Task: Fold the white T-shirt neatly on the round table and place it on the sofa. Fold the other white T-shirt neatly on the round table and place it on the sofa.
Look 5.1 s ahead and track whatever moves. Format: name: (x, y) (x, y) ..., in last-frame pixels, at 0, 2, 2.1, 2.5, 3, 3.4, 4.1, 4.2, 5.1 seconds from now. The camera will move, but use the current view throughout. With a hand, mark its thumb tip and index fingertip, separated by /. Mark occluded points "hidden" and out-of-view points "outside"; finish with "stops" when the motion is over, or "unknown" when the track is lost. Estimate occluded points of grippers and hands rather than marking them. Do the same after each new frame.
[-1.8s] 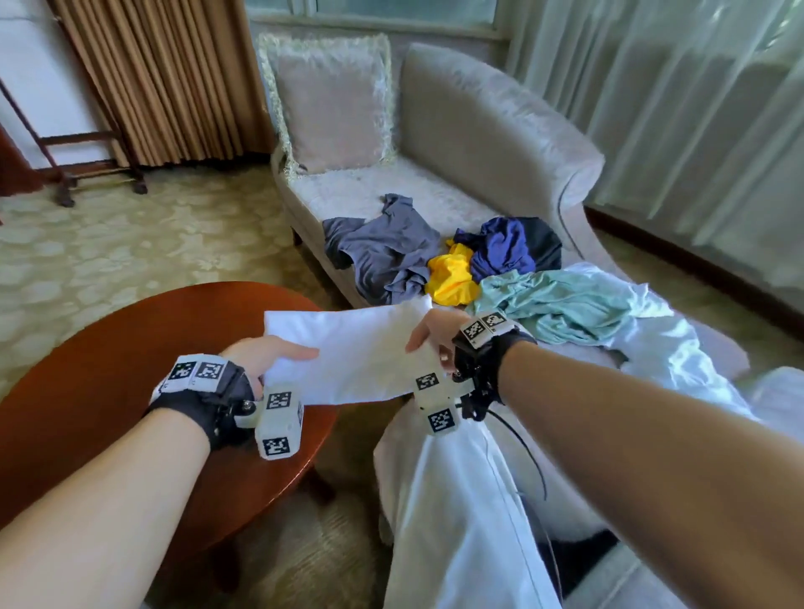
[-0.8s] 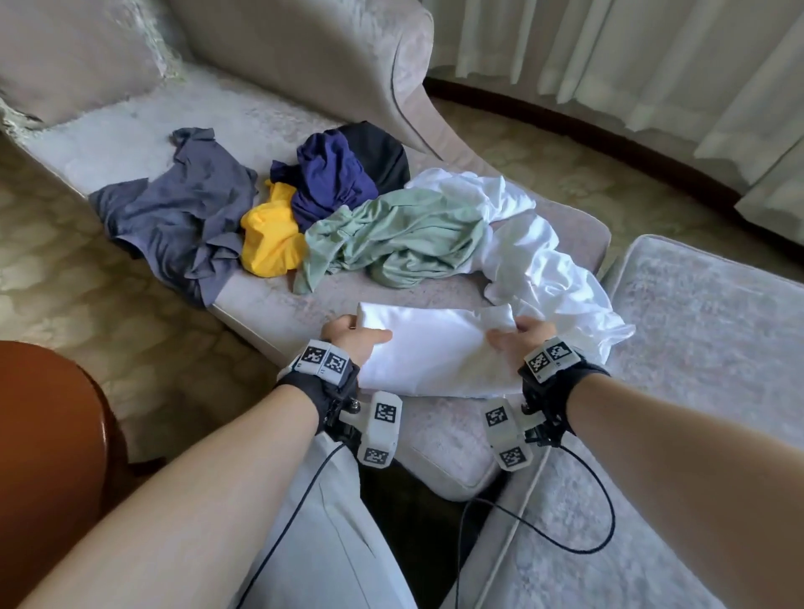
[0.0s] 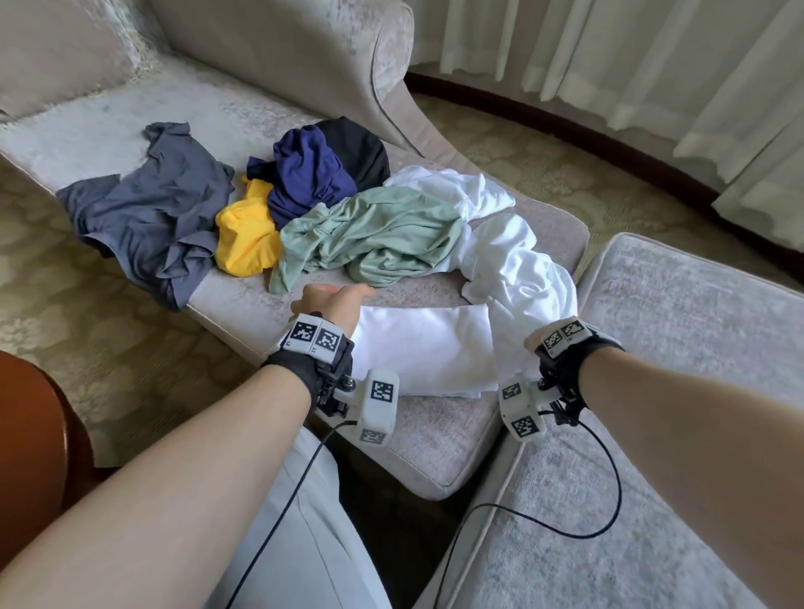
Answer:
white T-shirt with chest logo: (513, 266) hidden outside hidden outside outside outside outside outside

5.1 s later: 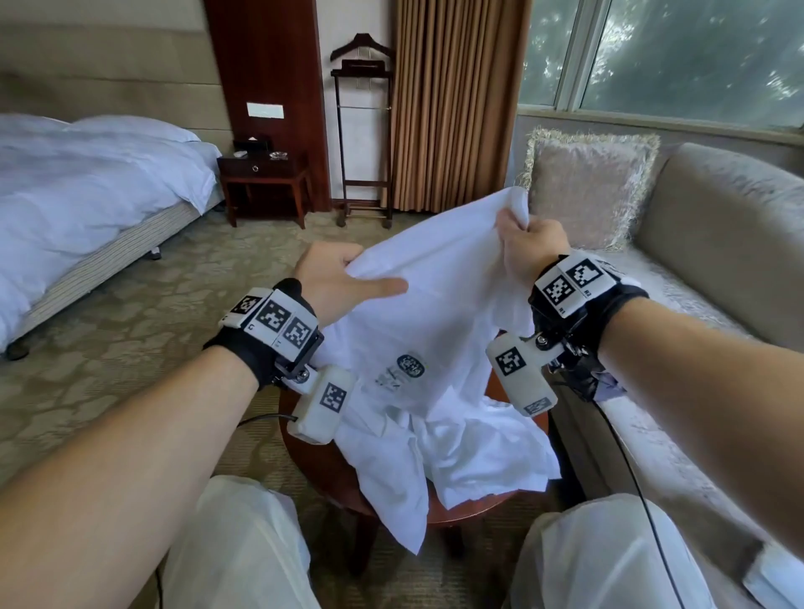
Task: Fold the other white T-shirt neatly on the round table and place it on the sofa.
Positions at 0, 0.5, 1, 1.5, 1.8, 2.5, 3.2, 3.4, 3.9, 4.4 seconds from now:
white T-shirt with chest logo: (433, 364) (431, 408) (453, 384) (456, 382) (455, 349) (423, 352) (428, 458) (425, 451) (404, 416) (397, 416)
left hand: (403, 283)/(353, 288) (431, 301)/(419, 295) (411, 302)/(390, 308) (447, 307)/(430, 304) (401, 313)/(386, 324) (351, 137)/(281, 166) (319, 320)/(301, 259) (297, 285)/(299, 280) (294, 302)/(287, 314) (317, 324)/(308, 333)
right hand: (506, 208)/(501, 247) (429, 316)/(416, 267) (474, 255)/(468, 251) (443, 255)/(443, 256) (487, 209)/(489, 221) (561, 132)/(579, 197) (559, 229)/(599, 281) (513, 263)/(558, 309) (490, 307)/(486, 311) (473, 326)/(469, 330)

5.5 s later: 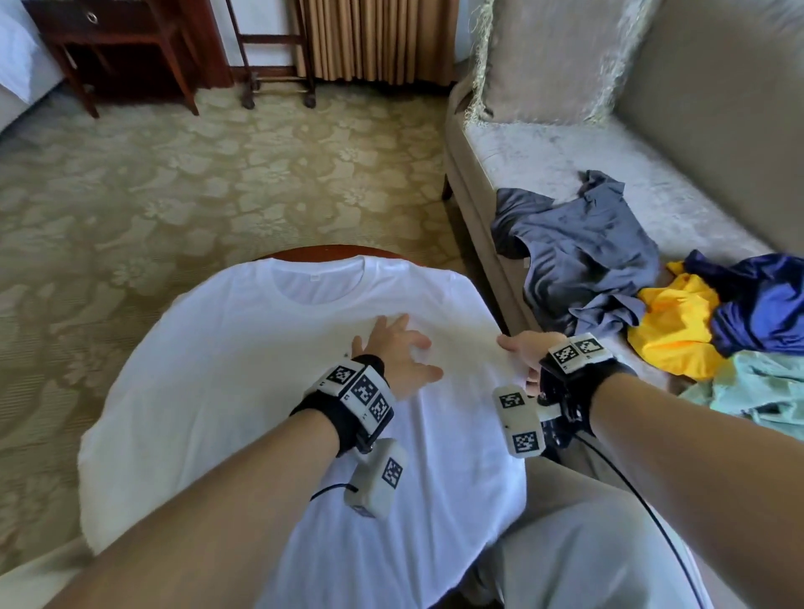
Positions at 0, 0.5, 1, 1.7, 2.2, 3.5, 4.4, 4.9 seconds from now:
white T-shirt with chest logo: (314, 408) (317, 413) (321, 411) (319, 448) (302, 446) (290, 449) (305, 449) (296, 425)
left hand: (442, 368)/(434, 343) (444, 363)/(439, 342) (445, 364)/(440, 343) (225, 377)/(179, 352) (113, 384)/(138, 389) (172, 374)/(146, 379) (238, 352)/(230, 353) (448, 359)/(444, 334)
right hand: (491, 339)/(513, 354) (494, 334)/(489, 341) (539, 302)/(553, 300) (281, 381)/(382, 326) (187, 374)/(252, 302) (223, 284)/(258, 299) (345, 320)/(369, 316) (522, 379)/(522, 380)

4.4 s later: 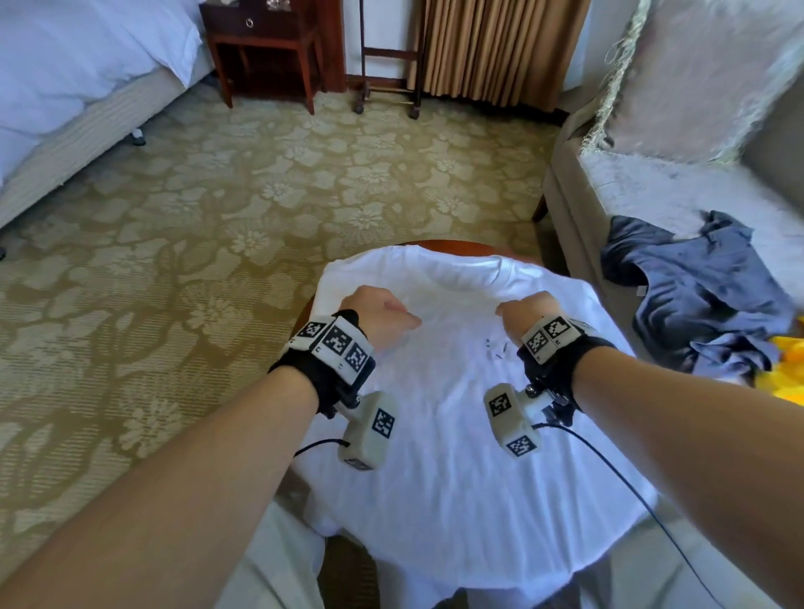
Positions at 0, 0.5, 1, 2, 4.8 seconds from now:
white T-shirt with chest logo: (452, 414) (446, 392) (468, 389) (474, 410) (478, 343)
left hand: (419, 316)/(410, 316) (611, 360)/(603, 337) (624, 398)/(626, 351) (577, 314)/(555, 318) (364, 169)/(343, 161)
right hand: (499, 308)/(514, 309) (668, 397)/(658, 400) (676, 381)/(678, 403) (553, 356)/(552, 340) (648, 188)/(626, 186)

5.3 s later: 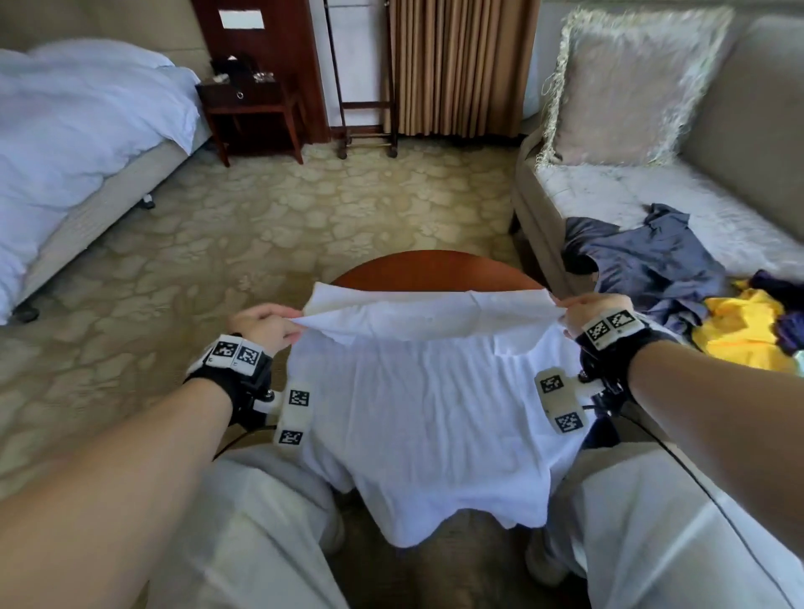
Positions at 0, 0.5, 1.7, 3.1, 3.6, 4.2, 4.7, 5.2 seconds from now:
white T-shirt with chest logo: (427, 396) (432, 405) (435, 398) (439, 397) (439, 398) (440, 406) (439, 402) (441, 371)
left hand: (297, 338)/(301, 322) (323, 357)/(313, 353) (325, 295)/(306, 320) (322, 392)/(316, 402) unknown
right hand: (555, 301)/(555, 287) (539, 362)/(559, 369) (539, 295)/(565, 309) (567, 400)/(564, 410) (603, 440)/(610, 442) (613, 440)/(613, 449) (624, 422)/(644, 445) (644, 339)/(652, 359)

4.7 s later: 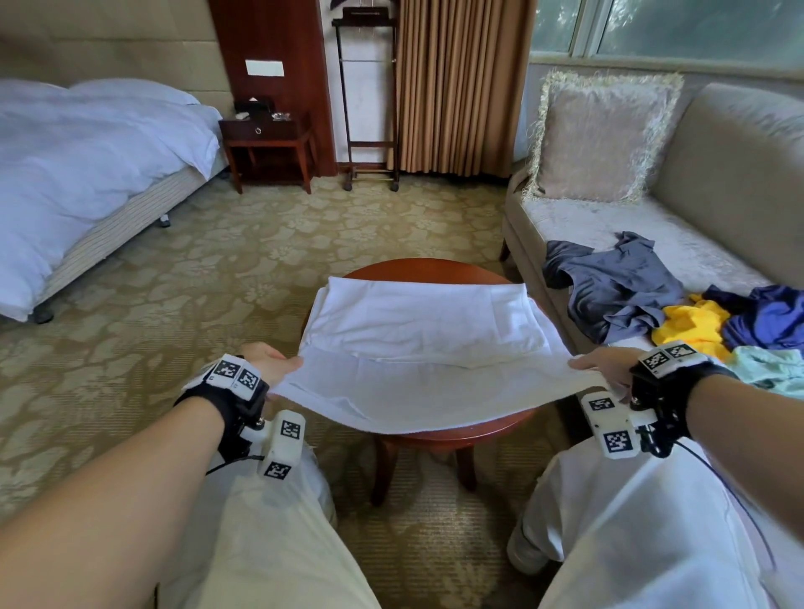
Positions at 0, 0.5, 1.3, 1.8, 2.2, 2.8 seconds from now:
white T-shirt with chest logo: (427, 354) (430, 331) (430, 313) (432, 322) (424, 313) (422, 307)
left hand: (299, 358)/(290, 372) (276, 333)/(277, 317) (315, 260)/(306, 259) (329, 267)/(320, 270) (355, 292)/(353, 282) (373, 327)/(355, 308)
right hand: (575, 372)/(590, 387) (591, 308)/(595, 320) (560, 275)/(557, 279) (535, 292)/(543, 295) (505, 290)/(517, 297) (465, 316)/(477, 305)

